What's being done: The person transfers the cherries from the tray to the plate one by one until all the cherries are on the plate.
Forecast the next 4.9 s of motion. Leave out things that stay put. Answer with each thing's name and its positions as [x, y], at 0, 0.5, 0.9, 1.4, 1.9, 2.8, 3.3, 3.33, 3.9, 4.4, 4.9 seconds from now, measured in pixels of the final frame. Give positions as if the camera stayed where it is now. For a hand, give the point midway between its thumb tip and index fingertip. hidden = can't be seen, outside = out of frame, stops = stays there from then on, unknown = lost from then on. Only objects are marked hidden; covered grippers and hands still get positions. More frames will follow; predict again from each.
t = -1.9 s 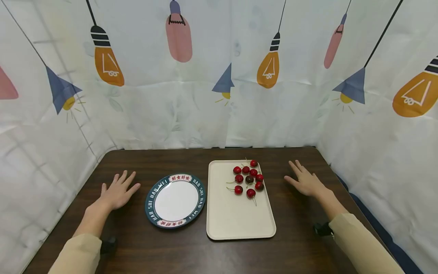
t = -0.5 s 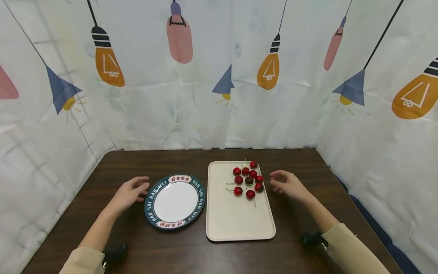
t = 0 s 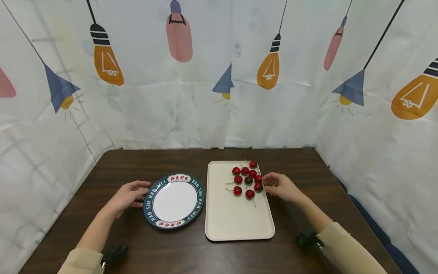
red cherry with stem: [258, 187] [257, 187] [256, 187] [255, 187] [258, 186] [249, 180] [239, 179] [239, 179] [228, 180] [216, 182] [201, 190]
right hand: [257, 186] [253, 188] [251, 189] [249, 190] [251, 188] [243, 180] [233, 180] [232, 180] [221, 182] [208, 185] [193, 192]

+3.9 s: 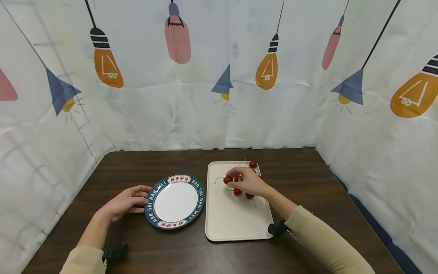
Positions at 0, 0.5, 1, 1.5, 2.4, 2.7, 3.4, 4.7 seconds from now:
red cherry with stem: [227, 180] [215, 183] [201, 190] [190, 196] [181, 205] stops
right hand: [221, 182] [208, 185] [193, 193] [181, 199] [172, 200] [179, 199] [205, 195] [241, 189]

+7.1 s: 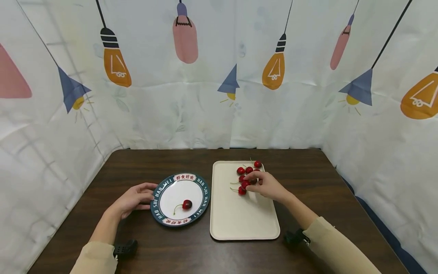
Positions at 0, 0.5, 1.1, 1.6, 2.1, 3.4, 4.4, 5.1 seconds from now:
red cherry with stem: [246, 184] [235, 184] [218, 185] [202, 191] [190, 193] [175, 206] stops
right hand: [239, 186] [229, 185] [211, 187] [194, 192] [182, 195] [203, 186] [234, 178] [254, 174]

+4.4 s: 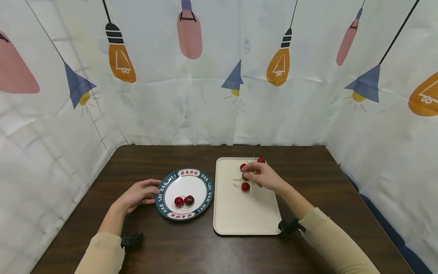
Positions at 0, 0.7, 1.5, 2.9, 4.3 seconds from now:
red cherry with stem: [266, 176] [266, 176] [265, 176] [260, 172] [244, 170]
right hand: [237, 174] [257, 171] [260, 175] [255, 173] [236, 173]

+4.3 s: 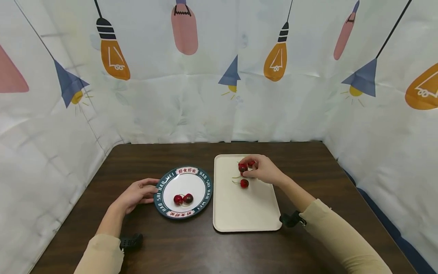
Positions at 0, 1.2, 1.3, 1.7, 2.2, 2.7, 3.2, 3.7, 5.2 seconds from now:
red cherry with stem: [243, 167] [209, 186] [206, 188] [201, 193] [196, 196] stops
right hand: [236, 171] [199, 190] [197, 192] [192, 196] [196, 197] [215, 191] [230, 183] [241, 175] [250, 169]

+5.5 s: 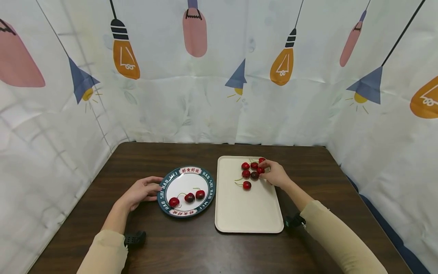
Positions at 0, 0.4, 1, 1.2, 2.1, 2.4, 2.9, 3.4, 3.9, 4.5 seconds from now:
red cherry with stem: [261, 170] [261, 170] [260, 165] [255, 166] [236, 170] [232, 171] [222, 174] [214, 179] [207, 183] [196, 185]
right hand: [253, 172] [254, 172] [251, 166] [247, 167] [229, 171] [224, 172] [213, 176] [205, 181] [199, 183] [211, 182]

